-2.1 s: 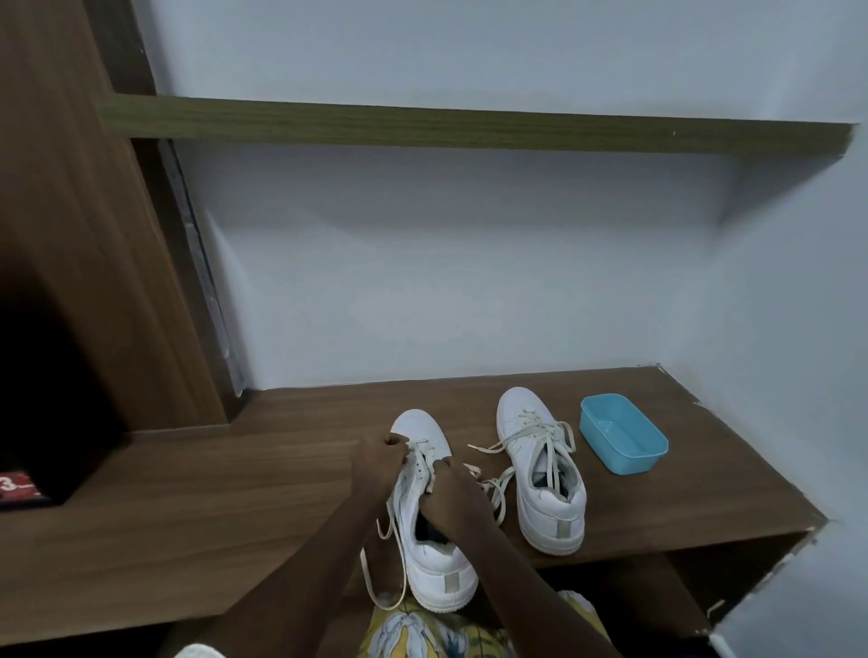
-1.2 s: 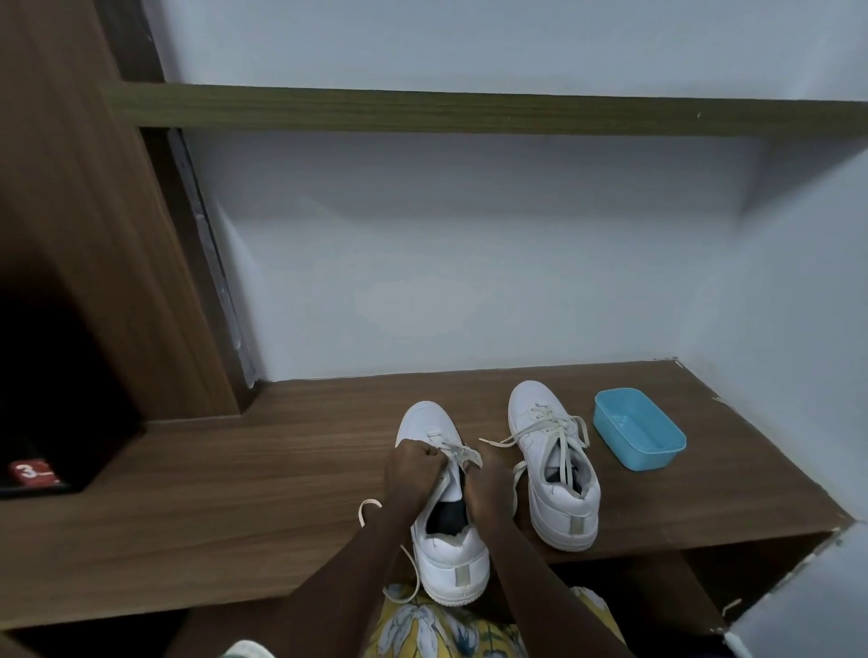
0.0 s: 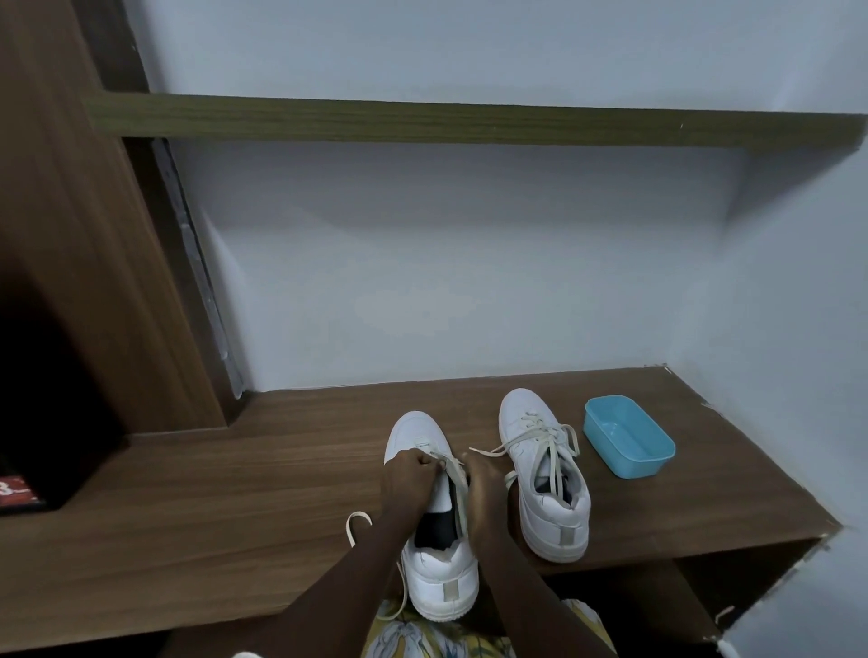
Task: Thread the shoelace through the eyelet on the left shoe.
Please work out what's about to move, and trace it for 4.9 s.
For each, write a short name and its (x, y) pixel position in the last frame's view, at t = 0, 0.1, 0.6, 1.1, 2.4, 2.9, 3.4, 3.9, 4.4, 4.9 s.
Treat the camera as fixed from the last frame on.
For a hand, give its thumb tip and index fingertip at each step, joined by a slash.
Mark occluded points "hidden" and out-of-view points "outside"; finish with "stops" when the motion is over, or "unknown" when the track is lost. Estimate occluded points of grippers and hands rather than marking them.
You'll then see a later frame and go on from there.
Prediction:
cream shoelace: (449, 467) (447, 464) (453, 457) (474, 470) (452, 463) (444, 460) (470, 467) (437, 461) (462, 464) (476, 474)
left hand: (436, 460)/(433, 479) (432, 463)/(429, 482) (417, 462)/(427, 464) (415, 457)/(428, 462) (428, 480)/(438, 450) (418, 481)/(424, 470) (424, 502)/(423, 481) (426, 526)/(425, 493) (413, 490)/(415, 471) (420, 516)/(420, 491)
right hand: (456, 455)/(446, 475) (458, 457)/(451, 478) (488, 444)/(477, 444) (494, 414)/(485, 413) (469, 454)/(458, 473) (469, 459)/(460, 473) (525, 431)/(526, 436) (461, 459)/(446, 461) (501, 439)/(492, 442) (532, 438)/(535, 432)

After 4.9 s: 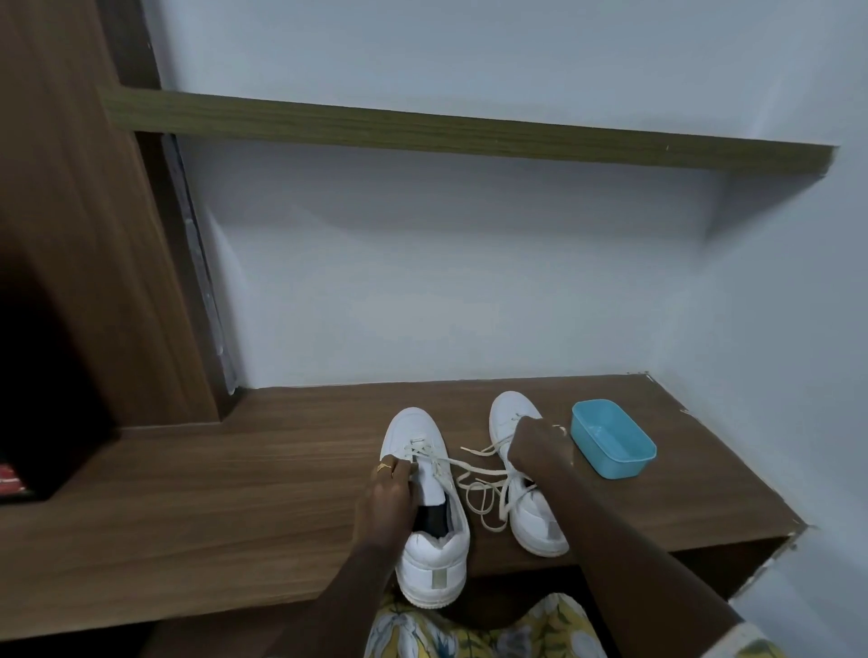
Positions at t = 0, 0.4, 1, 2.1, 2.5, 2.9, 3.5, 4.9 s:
cream shoelace: (468, 471) (433, 462) (432, 463) (451, 437) (468, 455) (474, 468) (487, 452) (485, 477)
left hand: (412, 511)/(414, 487) (416, 511)/(415, 488) (414, 509)/(414, 489) (412, 465)/(413, 455) (427, 430)/(421, 436) (464, 405)/(469, 408) (469, 457)/(461, 456) (497, 389)/(490, 413)
right hand: (522, 436)/(525, 432) (457, 458)/(453, 458) (454, 522)/(455, 494) (456, 427)/(443, 423) (465, 396)/(469, 414) (465, 392)/(461, 407) (485, 366)/(484, 365) (483, 409)/(483, 412)

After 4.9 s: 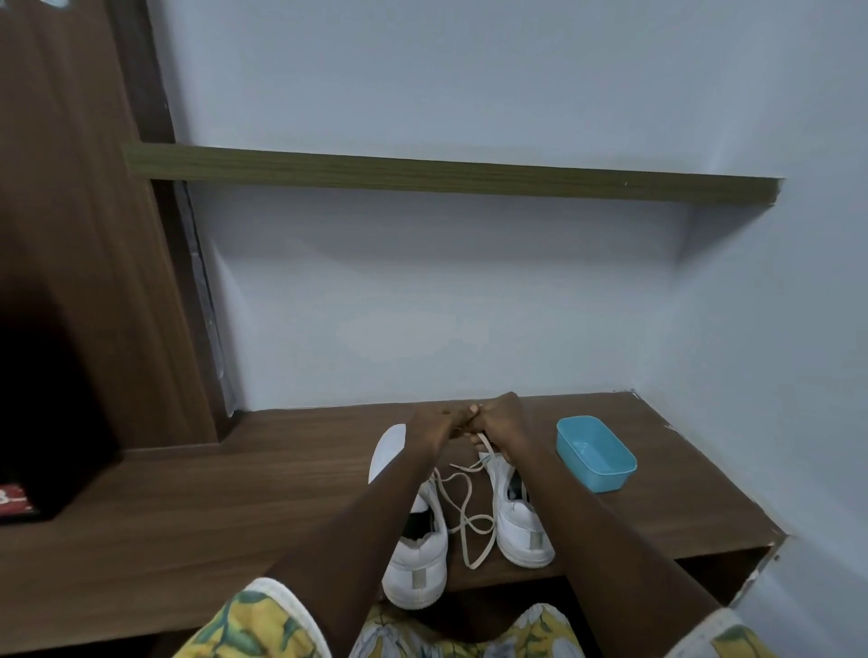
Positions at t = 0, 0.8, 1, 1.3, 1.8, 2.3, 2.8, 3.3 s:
cream shoelace: (468, 488) (478, 484) (476, 485) (474, 478) (474, 449) (455, 457) (403, 464) (393, 472)
left hand: (478, 405)/(471, 428) (482, 447)/(481, 457) (480, 448)/(479, 463) (477, 464)/(478, 467) (456, 461)/(448, 465) (420, 477)/(397, 496) (392, 467)/(396, 477) (390, 475)/(400, 486)
right hand: (466, 424)/(466, 427) (464, 426)/(465, 429) (466, 416)/(469, 416) (482, 387)/(484, 384) (512, 317)/(512, 313) (472, 335)/(471, 327) (414, 462)/(410, 470) (410, 465)/(403, 474)

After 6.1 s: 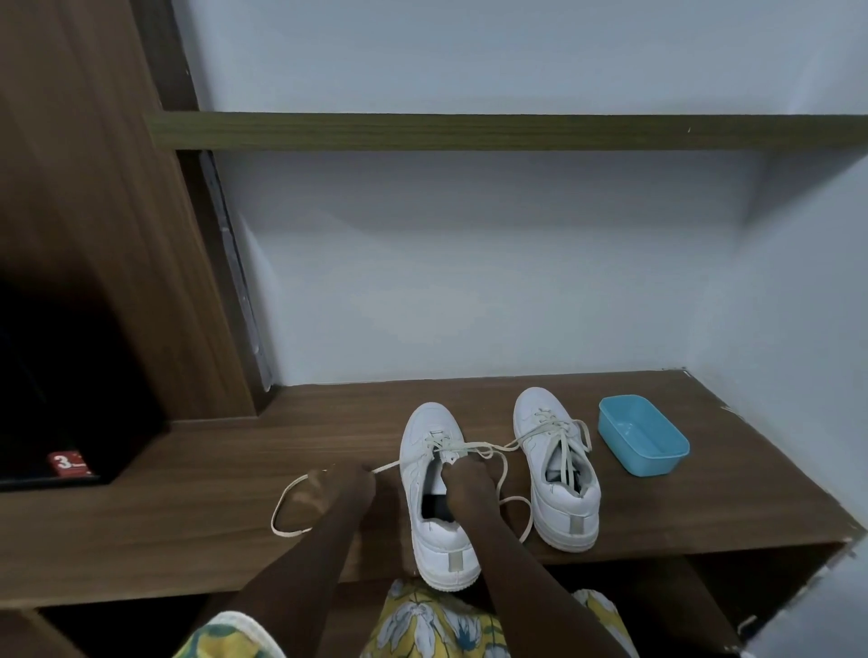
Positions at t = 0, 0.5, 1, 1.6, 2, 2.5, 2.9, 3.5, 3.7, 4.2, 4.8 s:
cream shoelace: hidden hidden (332, 490) (329, 487) (327, 485) (342, 484) (341, 484) (472, 414) (482, 402) (485, 400) (498, 409)

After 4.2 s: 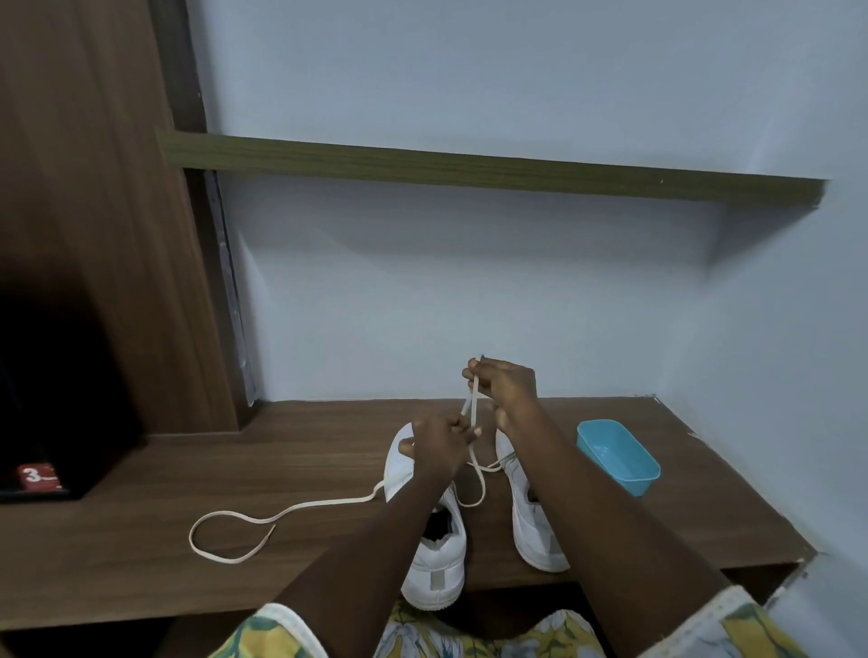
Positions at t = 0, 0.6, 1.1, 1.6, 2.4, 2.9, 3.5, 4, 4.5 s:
cream shoelace: (473, 421) (486, 430) (493, 411) (493, 467) (333, 501) (333, 500) (331, 500) (314, 506) (296, 512)
left hand: (477, 424)/(469, 433) (463, 486)/(464, 491) (461, 488)/(456, 487) (432, 481)/(413, 455) (401, 478)/(403, 502) (407, 469)/(415, 479) (401, 472)/(402, 473) unknown
right hand: (467, 366)/(469, 368) (494, 348)/(491, 347) (510, 314)/(507, 303) (499, 337)/(495, 312) (429, 464)/(422, 468) (429, 459)/(424, 454) (420, 485)/(454, 480) unknown

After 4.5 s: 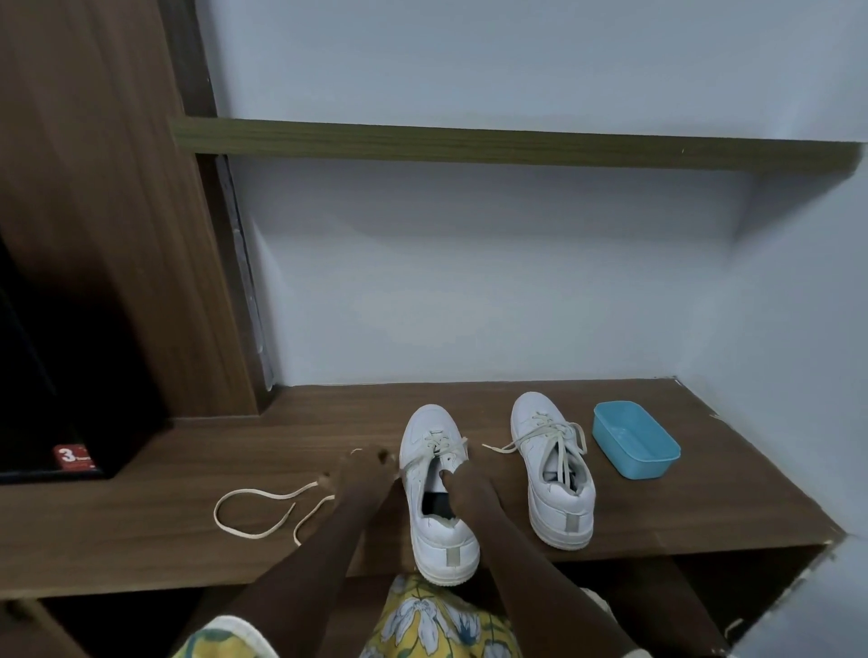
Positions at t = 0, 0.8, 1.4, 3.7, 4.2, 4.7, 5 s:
cream shoelace: (315, 491) (311, 492) (308, 493) hidden (303, 496) (302, 491) (335, 468)

